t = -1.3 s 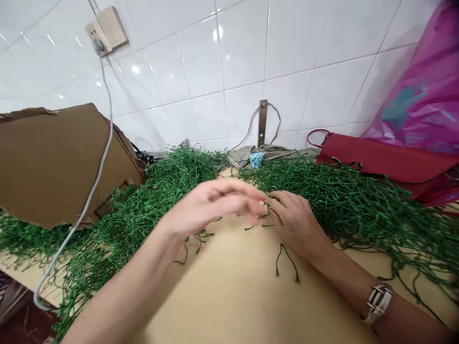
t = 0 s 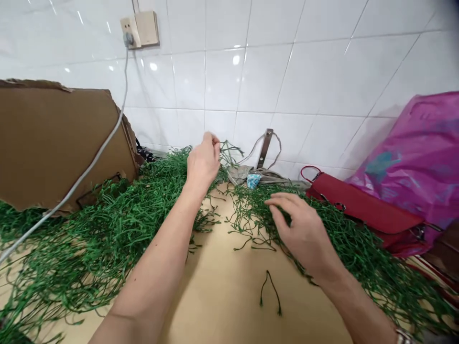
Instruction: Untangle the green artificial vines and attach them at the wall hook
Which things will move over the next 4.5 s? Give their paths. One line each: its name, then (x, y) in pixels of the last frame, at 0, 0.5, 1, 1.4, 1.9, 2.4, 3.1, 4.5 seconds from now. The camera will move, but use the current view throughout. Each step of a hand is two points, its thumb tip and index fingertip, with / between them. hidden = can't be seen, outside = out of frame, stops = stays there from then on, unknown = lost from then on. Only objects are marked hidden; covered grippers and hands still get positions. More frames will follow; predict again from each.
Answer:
bunch of green artificial vines: (227, 155) (274, 153) (297, 168) (267, 154) (271, 163) (272, 165) (275, 164) (276, 162)
left hand: (216, 145)/(218, 145) (265, 145)/(268, 147) (290, 154)/(291, 149) (266, 153)/(267, 152) (270, 162)/(266, 164) (270, 160)/(267, 163) (269, 161)/(264, 167) (269, 153)/(264, 160)
right hand: (274, 203)/(265, 203) (312, 122)/(287, 137) (299, 144)/(296, 142) (309, 138)/(306, 140) (283, 162)/(281, 159) (283, 161)/(279, 159) (317, 160)/(312, 160) (332, 161)/(322, 157)

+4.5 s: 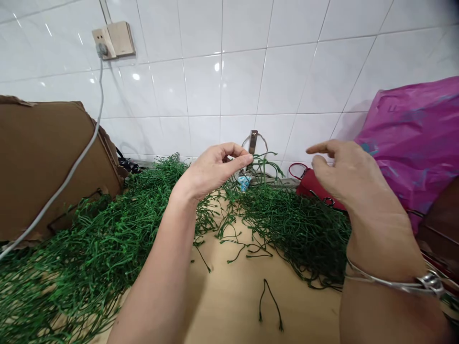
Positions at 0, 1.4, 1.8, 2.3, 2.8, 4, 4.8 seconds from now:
bunch of green artificial vines: (260, 165) (257, 166) (259, 168) (224, 275) (230, 274) (225, 269) (232, 265)
left hand: (251, 156)/(248, 164) (257, 160)/(254, 168) (255, 160)/(252, 169) (275, 207)/(266, 220) (248, 244)/(239, 252) (236, 237)/(230, 244) (238, 240)/(235, 245)
right hand: (315, 159)/(305, 156) (260, 163)/(258, 165) (262, 161)/(260, 170) (311, 180)/(306, 181) (257, 226)/(252, 225) (248, 241)/(244, 248) (240, 245)/(239, 252)

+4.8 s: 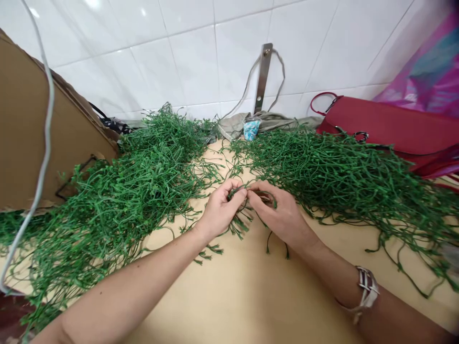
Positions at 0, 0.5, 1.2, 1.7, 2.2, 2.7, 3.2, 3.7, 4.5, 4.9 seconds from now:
left hand: (246, 189)/(243, 194) (252, 189)/(245, 194) (252, 187)/(242, 188) (258, 191)/(248, 191) (242, 178)/(230, 185) (237, 185)/(238, 184) (261, 199)/(250, 192) (244, 195)/(248, 193) (255, 197)/(243, 193) (261, 202)/(248, 209)
right hand: (248, 194)/(247, 200) (265, 180)/(260, 182) (247, 193)/(253, 205) (247, 195)/(254, 206) (240, 215)/(237, 223) (345, 161)/(353, 130) (315, 165)/(307, 151) (259, 189)/(254, 192) (251, 202)/(251, 205) (257, 201)/(262, 201)

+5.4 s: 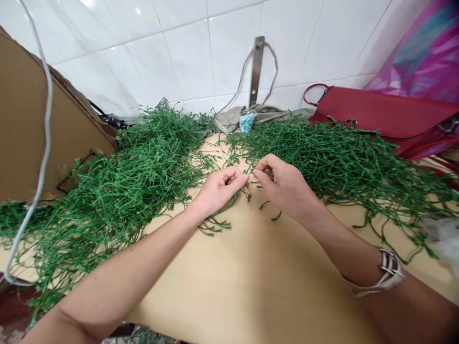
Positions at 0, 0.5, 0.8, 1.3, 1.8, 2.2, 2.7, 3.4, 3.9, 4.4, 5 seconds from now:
left hand: (256, 175)/(238, 188) (250, 179)/(235, 191) (251, 173)/(236, 186) (252, 173)/(248, 185) (252, 177)/(246, 189) (252, 172)/(245, 185) (249, 169)/(246, 180) (251, 170)/(244, 176) (255, 178)/(242, 180) (261, 184)/(246, 183) (255, 188)/(245, 182)
right hand: (255, 172)/(259, 175) (263, 180)/(252, 182) (255, 173)/(247, 175) (353, 127)/(346, 113) (250, 175)/(253, 187) (256, 168)/(259, 181) (356, 121)/(341, 126) (246, 181)/(247, 187) (250, 181)/(250, 186) (275, 168)/(267, 162) (254, 182)/(255, 191)

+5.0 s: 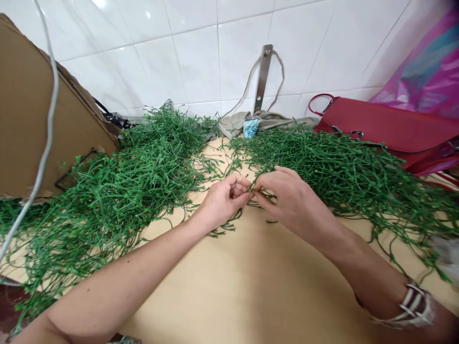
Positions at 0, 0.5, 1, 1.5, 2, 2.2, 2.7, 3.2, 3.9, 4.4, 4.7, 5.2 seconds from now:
bunch of green artificial vines: (242, 204) (237, 199) (231, 204) (237, 204) (237, 201) (236, 200) (235, 199) (238, 201) (225, 189) (229, 191) (230, 190) (231, 198)
left hand: (258, 196)/(248, 189) (264, 183)/(247, 190) (255, 185)/(243, 190) (259, 191)/(245, 192) (250, 188)/(239, 195) (251, 189)/(244, 196) (251, 176)/(242, 182) (260, 189)/(247, 186) (234, 166)/(221, 172) (245, 171)/(236, 177) (239, 169)/(231, 177) (241, 179)/(241, 180)
right hand: (257, 190)/(258, 199) (256, 179)/(255, 182) (334, 142)/(377, 110) (252, 190)/(255, 197) (257, 183)/(255, 193) (260, 184)/(256, 193) (295, 159)/(284, 163) (255, 177)/(251, 177) (226, 213)/(226, 224) (303, 165)/(296, 171) (271, 196)/(262, 200) (240, 192)/(240, 197)

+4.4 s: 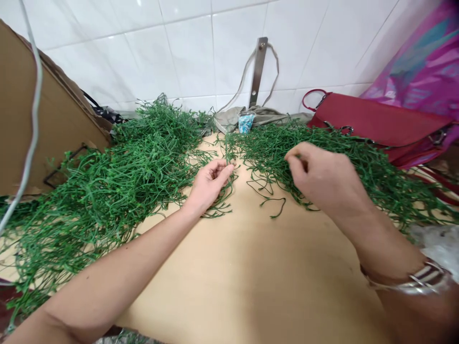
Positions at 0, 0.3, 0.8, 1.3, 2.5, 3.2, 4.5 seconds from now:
bunch of green artificial vines: (224, 185) (225, 185) (226, 192) (238, 186) (233, 178) (238, 179) (239, 194)
left hand: (239, 166)/(231, 172) (234, 164)/(226, 172) (235, 174)/(236, 175) (247, 186)/(247, 180) (232, 173)/(234, 169) (234, 168)/(235, 168) (243, 176)/(232, 188)
right hand: (296, 160)/(290, 166) (265, 191)/(256, 194) (234, 187)/(235, 191) (253, 169)/(250, 174) (263, 163)/(261, 153) (248, 173)/(250, 171) (243, 181)/(249, 186)

